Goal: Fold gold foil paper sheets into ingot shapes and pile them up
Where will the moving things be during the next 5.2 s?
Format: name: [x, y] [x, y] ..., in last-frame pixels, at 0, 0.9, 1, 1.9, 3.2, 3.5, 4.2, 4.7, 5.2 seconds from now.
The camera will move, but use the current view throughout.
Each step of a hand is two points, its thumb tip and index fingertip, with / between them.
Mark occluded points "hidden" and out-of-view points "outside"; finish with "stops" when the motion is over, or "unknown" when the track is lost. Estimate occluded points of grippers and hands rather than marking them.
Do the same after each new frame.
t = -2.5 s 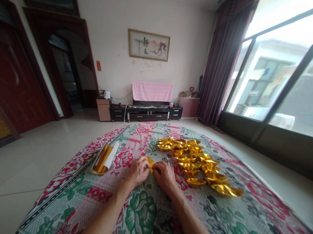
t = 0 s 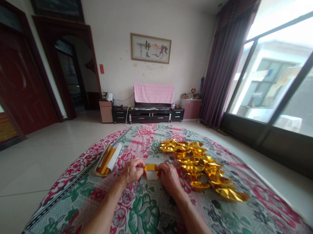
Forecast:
left hand: [140, 168]/[144, 168] [142, 173]/[147, 177] [142, 176]/[147, 176] [145, 171]/[147, 173] [145, 166]/[148, 167] [144, 167]/[148, 167] [144, 166]/[147, 166] stops
right hand: [163, 170]/[157, 171] [163, 177]/[157, 177] [163, 178]/[157, 177] [160, 174]/[155, 174] [161, 168]/[158, 168] [163, 169]/[159, 165] stops

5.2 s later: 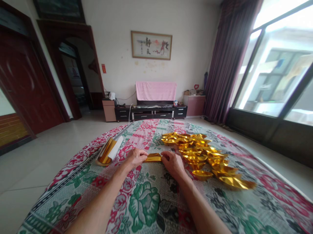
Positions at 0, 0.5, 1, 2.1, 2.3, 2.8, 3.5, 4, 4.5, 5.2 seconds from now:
left hand: [146, 157]/[147, 156] [145, 157]/[148, 157] [145, 157]/[148, 157] [145, 157]/[149, 155] [146, 157]/[150, 159] [151, 160]/[150, 159] [151, 158]/[150, 158] [151, 157]/[150, 148] [152, 157]/[151, 156] [152, 157]/[152, 157]
right hand: [164, 157]/[161, 155] [164, 157]/[162, 155] [164, 157]/[161, 156] [163, 157]/[161, 159] [163, 156]/[160, 160] [160, 158]/[161, 159] [159, 157]/[161, 157] [159, 155]/[156, 154] [158, 155]/[155, 156] [156, 155]/[154, 157]

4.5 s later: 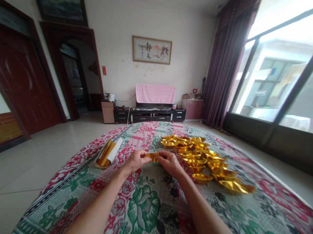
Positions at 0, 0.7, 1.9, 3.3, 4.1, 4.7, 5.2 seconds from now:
gold foil paper sheet: [151, 157] [150, 160] [146, 159] [152, 161] [149, 163] stops
right hand: [158, 157]/[155, 159] [156, 158]/[154, 160] [154, 160]/[152, 150] [155, 157]/[153, 158] stops

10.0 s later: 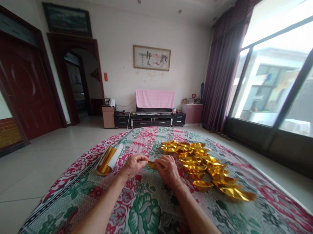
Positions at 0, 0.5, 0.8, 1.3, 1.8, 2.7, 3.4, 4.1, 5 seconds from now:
gold foil paper sheet: [152, 165] [151, 166] [151, 168] [150, 166] [151, 157] [148, 157] stops
left hand: [147, 162]/[149, 162] [147, 162]/[147, 161] [148, 163]/[148, 162] [145, 160]/[146, 162] [146, 154]/[143, 151] [150, 155]/[150, 156] [152, 156]/[152, 153] [153, 158]/[151, 150] [153, 162]/[146, 145]
right hand: [156, 162]/[154, 165] [155, 163]/[155, 168] [154, 164]/[153, 168] [157, 163]/[155, 169] [159, 159]/[155, 160] [153, 163]/[148, 160] [153, 163]/[151, 162] stops

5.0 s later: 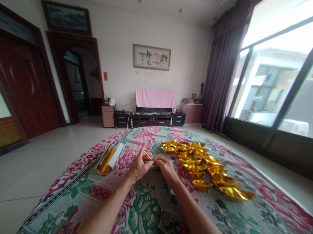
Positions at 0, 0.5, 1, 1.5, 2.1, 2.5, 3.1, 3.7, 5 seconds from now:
gold foil paper sheet: [149, 156] [151, 156] [151, 160] [152, 162] [153, 158] [153, 159] [153, 161] [153, 161] [153, 163]
left hand: [153, 161]/[146, 145] [153, 161]/[146, 144] [147, 154]/[148, 155] [147, 162]/[150, 158] [148, 160]/[149, 153] [148, 159]/[151, 154] [147, 159]/[151, 155] [149, 161]/[151, 156] [148, 162]/[151, 157]
right hand: [157, 161]/[151, 162] [157, 158]/[154, 158] [156, 159]/[153, 162] [157, 160]/[155, 158] [160, 159]/[156, 153] [161, 159]/[156, 154] [161, 160]/[155, 157] [161, 160]/[155, 157] [159, 161]/[154, 159]

